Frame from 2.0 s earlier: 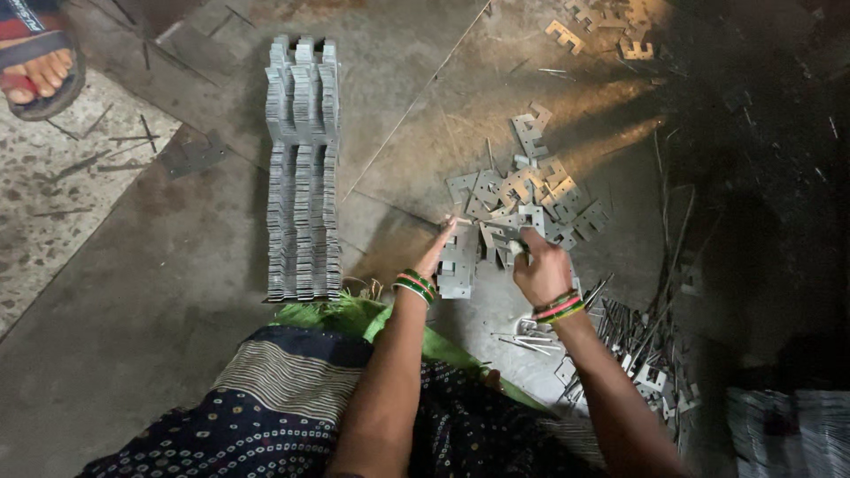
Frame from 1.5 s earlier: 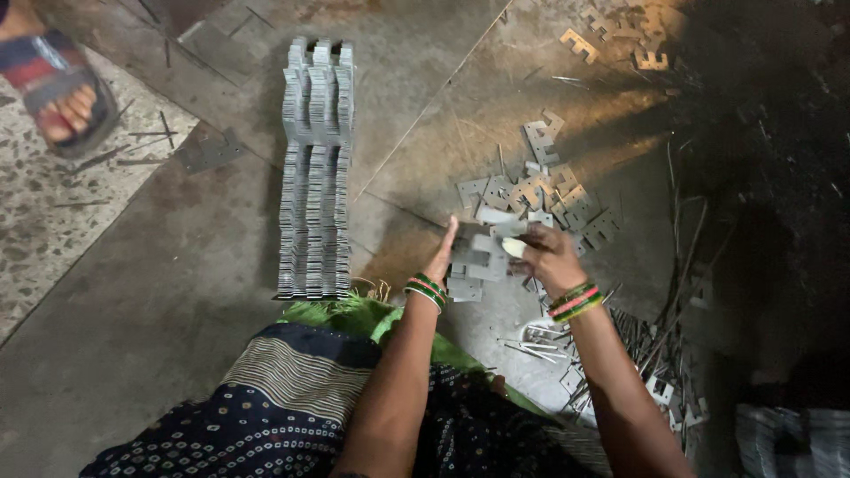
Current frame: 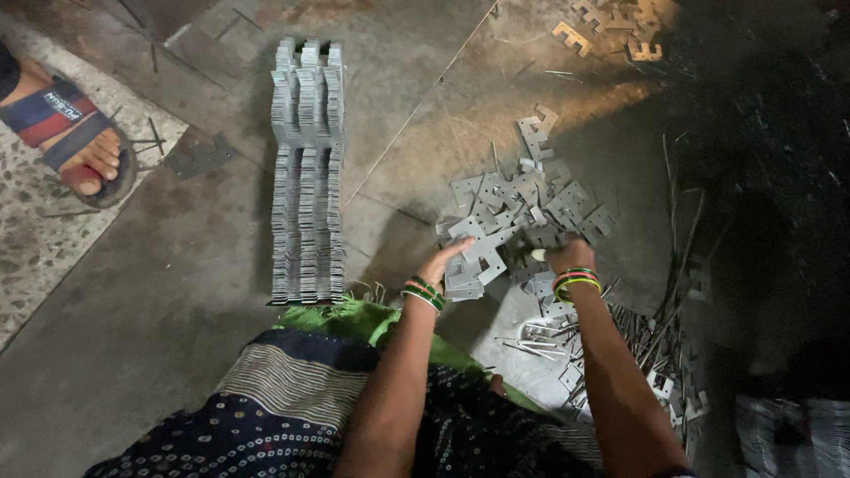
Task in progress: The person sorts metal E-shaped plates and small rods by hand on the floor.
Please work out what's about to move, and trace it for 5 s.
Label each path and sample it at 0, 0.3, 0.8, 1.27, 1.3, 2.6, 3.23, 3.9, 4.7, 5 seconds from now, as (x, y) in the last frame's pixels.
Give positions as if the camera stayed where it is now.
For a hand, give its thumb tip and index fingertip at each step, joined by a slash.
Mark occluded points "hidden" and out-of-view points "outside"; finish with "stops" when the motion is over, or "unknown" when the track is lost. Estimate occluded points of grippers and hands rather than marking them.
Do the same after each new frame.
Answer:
bunch of E-shaped metal plates: (469, 263) (470, 262) (475, 268) (482, 269) (479, 270) (484, 270) (488, 271) (490, 274) (482, 270) (484, 272)
left hand: (467, 247)/(471, 244) (467, 243)/(472, 243) (473, 244)/(477, 244) (465, 239)/(477, 247) (465, 240)/(478, 248) (478, 248)/(485, 247) (480, 249)/(483, 245) (481, 254)/(488, 252) (466, 241)/(479, 248) (468, 241)/(477, 243)
right hand: (548, 254)/(560, 243) (548, 241)/(548, 224) (540, 282)/(525, 258) (562, 259)/(557, 243) (565, 255)/(563, 236) (577, 259)/(577, 250) (573, 278)/(568, 256) (548, 260)/(567, 260) (542, 281)/(551, 262) (550, 281)/(552, 267)

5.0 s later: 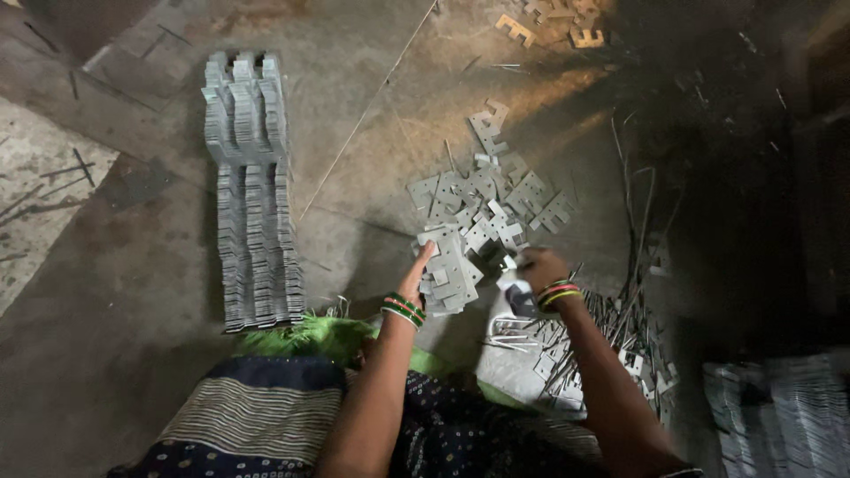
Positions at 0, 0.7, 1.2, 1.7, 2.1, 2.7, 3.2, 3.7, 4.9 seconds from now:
bunch of E-shaped metal plates: (449, 272) (436, 270) (448, 276) (444, 266) (438, 279) (466, 311) (468, 291) stops
left hand: (428, 242)/(440, 242) (422, 239)/(430, 233) (442, 244)/(449, 243) (424, 240)/(441, 239) (441, 253)/(456, 251) (467, 318)/(460, 279) (435, 245)/(443, 242) (440, 250)/(455, 241) (446, 249)/(459, 245)
right hand: (518, 271)/(519, 256) (532, 321)/(533, 302) (535, 260)/(524, 247) (490, 256)/(489, 246) (519, 330)/(520, 293) (474, 316)/(489, 283) (468, 307)/(486, 267) (467, 309)/(498, 263) (463, 327)/(492, 277)

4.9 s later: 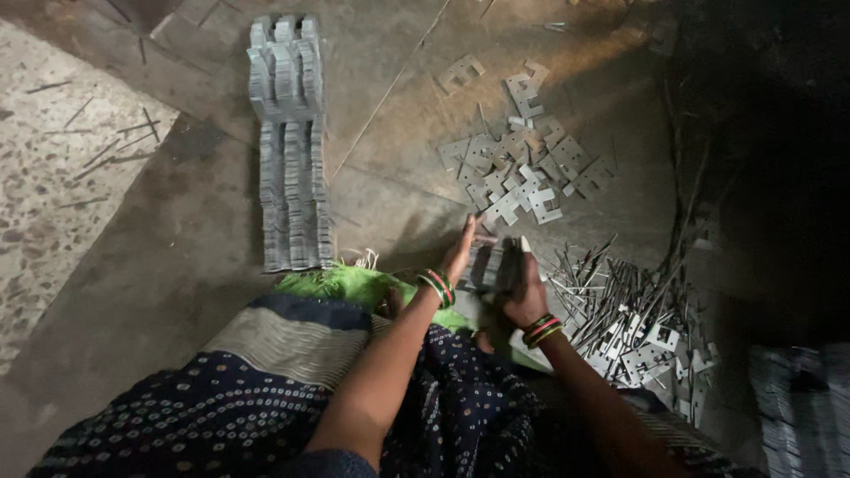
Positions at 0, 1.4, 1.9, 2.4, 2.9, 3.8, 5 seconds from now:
bunch of E-shaped metal plates: (491, 266) (259, 131) (252, 107) hidden hidden hidden hidden
left hand: (468, 220)/(485, 218) (248, 170)/(223, 85) (272, 129)/(223, 61) (461, 172)/(438, 146) (451, 178)/(430, 138) (451, 166)/(443, 148) (462, 214)/(463, 211)
right hand: (481, 298)/(514, 249) (303, 152)/(306, 107) (504, 144)/(493, 108) (576, 193)/(590, 169) (528, 202)/(531, 175) (516, 216)/(516, 191) (529, 239)/(527, 216)

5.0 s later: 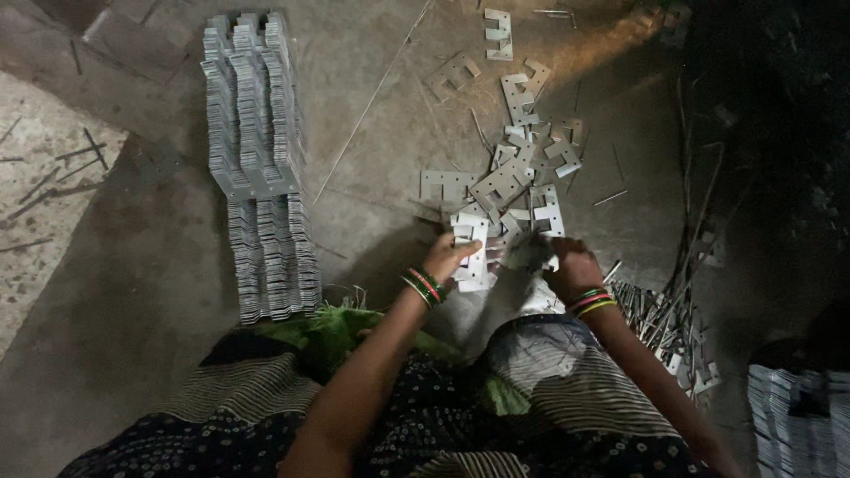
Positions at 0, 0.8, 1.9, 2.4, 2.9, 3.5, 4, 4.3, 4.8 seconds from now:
bunch of E-shaped metal plates: (471, 251) (439, 252) (436, 257) (412, 251) (409, 244) (417, 249) (438, 264) (437, 257) (440, 253)
left hand: (479, 243)/(479, 238) (447, 231)/(458, 237) (418, 229)/(438, 243) (413, 230)/(420, 230) (410, 235)/(418, 226) (417, 234)/(430, 231) (428, 222)/(460, 240) (423, 221)/(453, 233) (432, 221)/(455, 232)
right hand: (550, 270)/(547, 245) (494, 287)/(476, 269) (505, 229)/(488, 219) (514, 209)/(515, 202) (499, 223)/(497, 211) (494, 248)/(498, 237) (544, 228)/(567, 206) (550, 222)/(559, 211) (529, 263)/(547, 234)

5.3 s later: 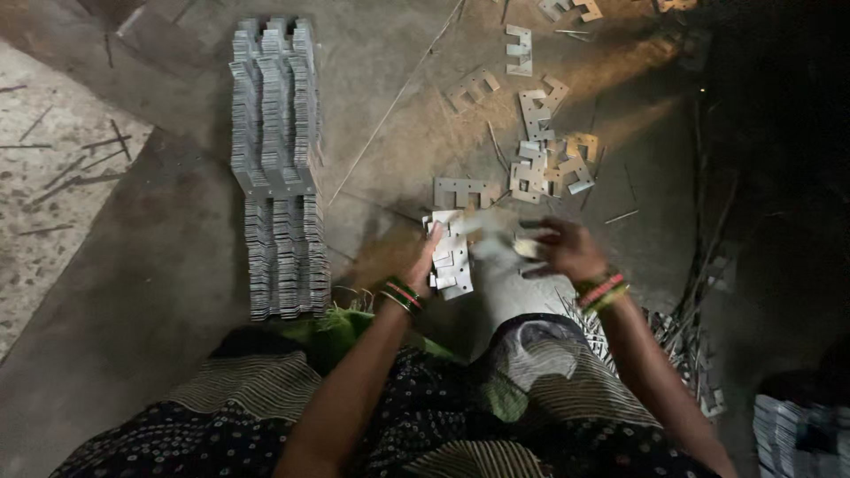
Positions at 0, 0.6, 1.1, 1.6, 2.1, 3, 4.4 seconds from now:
bunch of E-shaped metal plates: (450, 255) (428, 242) (436, 249) (442, 250) (441, 249) (444, 251) (482, 239)
left hand: (440, 223)/(455, 227) (400, 208)/(437, 213) (425, 214)/(460, 233) (426, 218)/(458, 234) (443, 227)/(462, 234) (448, 234)/(456, 232) (477, 209)/(496, 216)
right hand: (539, 253)/(530, 228) (487, 209)/(485, 194) (549, 182)/(554, 170) (523, 229)/(524, 208) (536, 221)/(539, 204) (530, 224)/(548, 197) (576, 205)/(573, 184)

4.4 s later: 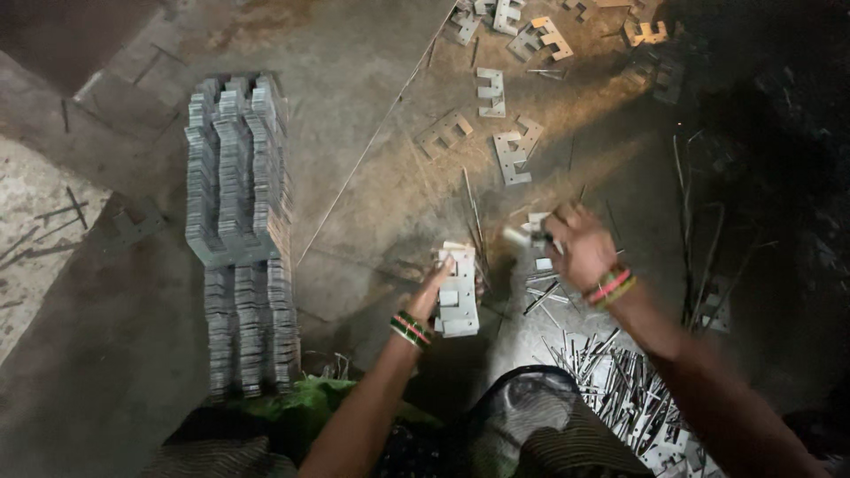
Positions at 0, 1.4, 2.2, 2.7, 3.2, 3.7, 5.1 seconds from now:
bunch of E-shaped metal plates: (457, 289) (426, 283) (406, 277) (406, 272) (398, 271) (390, 269) (479, 355)
E-shaped metal plate: (510, 158) (510, 158) (459, 204) hidden hidden hidden hidden
E-shaped metal plate: (529, 134) (529, 134) (529, 134) (469, 161) (424, 206) hidden hidden
left hand: (449, 259)/(470, 263) (399, 255)/(432, 262) (395, 258)/(418, 253) (399, 263)/(407, 257) (386, 252)/(405, 249) (381, 263)/(398, 260) (479, 327)/(471, 303)
right hand: (551, 248)/(546, 227) (496, 280)/(489, 247) (486, 221)/(493, 215) (467, 169)/(493, 162) (435, 210)/(433, 194) (450, 146)/(428, 114) (452, 371)/(470, 309)

